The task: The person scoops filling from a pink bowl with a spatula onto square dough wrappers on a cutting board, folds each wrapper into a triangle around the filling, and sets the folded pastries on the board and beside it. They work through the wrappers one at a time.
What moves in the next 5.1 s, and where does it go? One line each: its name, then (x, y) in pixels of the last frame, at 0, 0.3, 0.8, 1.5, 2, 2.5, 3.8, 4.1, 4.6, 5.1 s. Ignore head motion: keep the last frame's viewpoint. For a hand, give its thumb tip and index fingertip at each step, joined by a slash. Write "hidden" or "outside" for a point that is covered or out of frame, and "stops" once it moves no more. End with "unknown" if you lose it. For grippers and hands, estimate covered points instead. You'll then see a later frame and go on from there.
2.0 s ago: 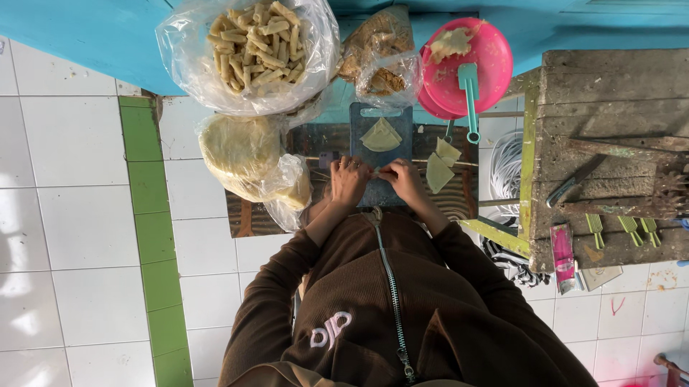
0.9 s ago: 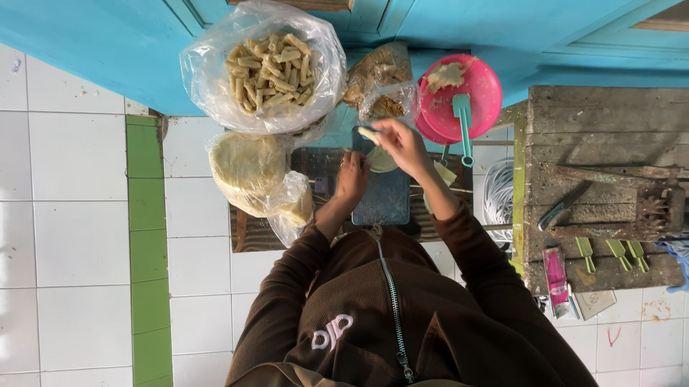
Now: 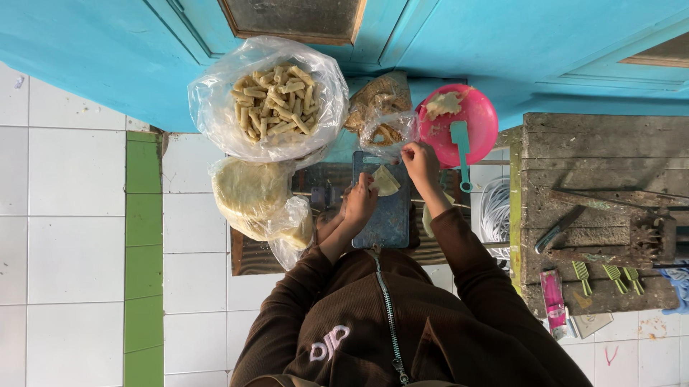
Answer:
small clear plastic spoon: (394, 144) (390, 146) (396, 159) (390, 189) (393, 148) hidden hidden hidden hidden hidden
left hand: (378, 186)/(371, 176) (376, 188)/(367, 178) (374, 192)/(365, 178) (370, 191)/(362, 174) (369, 194)/(364, 175) (368, 197)/(371, 187) (370, 184)/(367, 179) (368, 191)/(371, 186) (372, 184)/(365, 182) (369, 190)/(367, 187)
right hand: (398, 145)/(402, 142) (388, 145)/(389, 143) (401, 166)/(400, 168) (406, 197)/(407, 194) (395, 154)/(400, 151) (384, 186)/(392, 184) (377, 181)/(380, 177) (378, 189)/(379, 183) (376, 182)/(381, 179) (378, 188)/(380, 183)

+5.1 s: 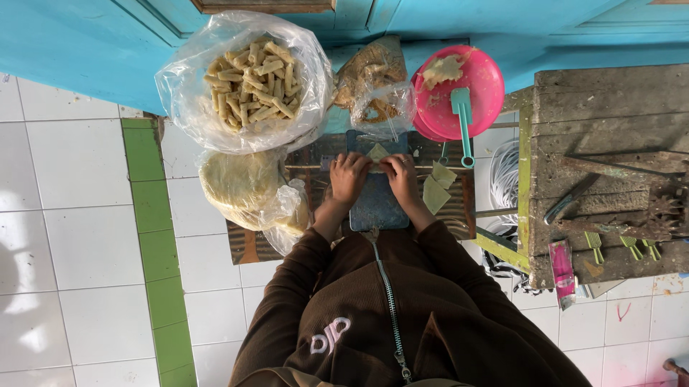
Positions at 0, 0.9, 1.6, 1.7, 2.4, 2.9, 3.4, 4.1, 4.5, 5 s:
pale dough wrapper: (377, 157) (378, 163) (378, 155) (379, 152) (298, 101) hidden hidden hidden hidden hidden
pale dough wrapper: hidden hidden hidden hidden (383, 157) (389, 167) (379, 168) (372, 168) stops
small clear plastic spoon: hidden hidden hidden hidden hidden (388, 112) (388, 121) (395, 135) (384, 170) (384, 172)
left hand: (370, 165)/(368, 162) (377, 155)/(373, 153) (375, 163)/(367, 157) (374, 161)/(367, 155) (380, 156)/(373, 153) (378, 166)/(375, 161) (368, 170)/(366, 156) (357, 173)/(354, 152) stops
right hand: (379, 162)/(381, 157) (384, 155)/(383, 153) (393, 157)/(380, 140) (395, 154)/(382, 136) (356, 102)/(351, 91) (385, 124)/(394, 113) (396, 127)/(398, 120) (407, 146)/(404, 141) (399, 176)/(397, 170) (402, 180)/(399, 175)

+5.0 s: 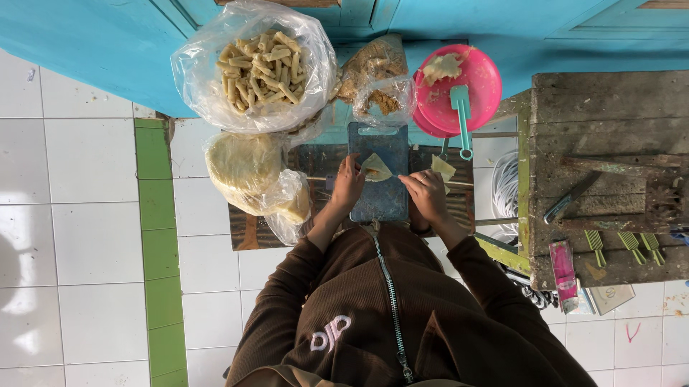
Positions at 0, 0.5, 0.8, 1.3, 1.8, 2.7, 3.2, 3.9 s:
small clear plastic spoon: (386, 174) (394, 166) (391, 118) hidden hidden hidden hidden hidden
left hand: (363, 172)/(358, 152) (361, 174)/(358, 154) (358, 176)/(356, 157) (361, 188)/(360, 173) (362, 178)/(361, 176) (368, 175)/(364, 172) (364, 176)/(361, 173) (362, 164)/(353, 157)
right hand: (403, 182)/(401, 177) (405, 172)/(404, 166) (393, 116)/(396, 123) (378, 175)/(385, 169) (369, 186)/(373, 176) (374, 174)/(379, 173) (371, 176)/(373, 171) (385, 174)/(381, 153)

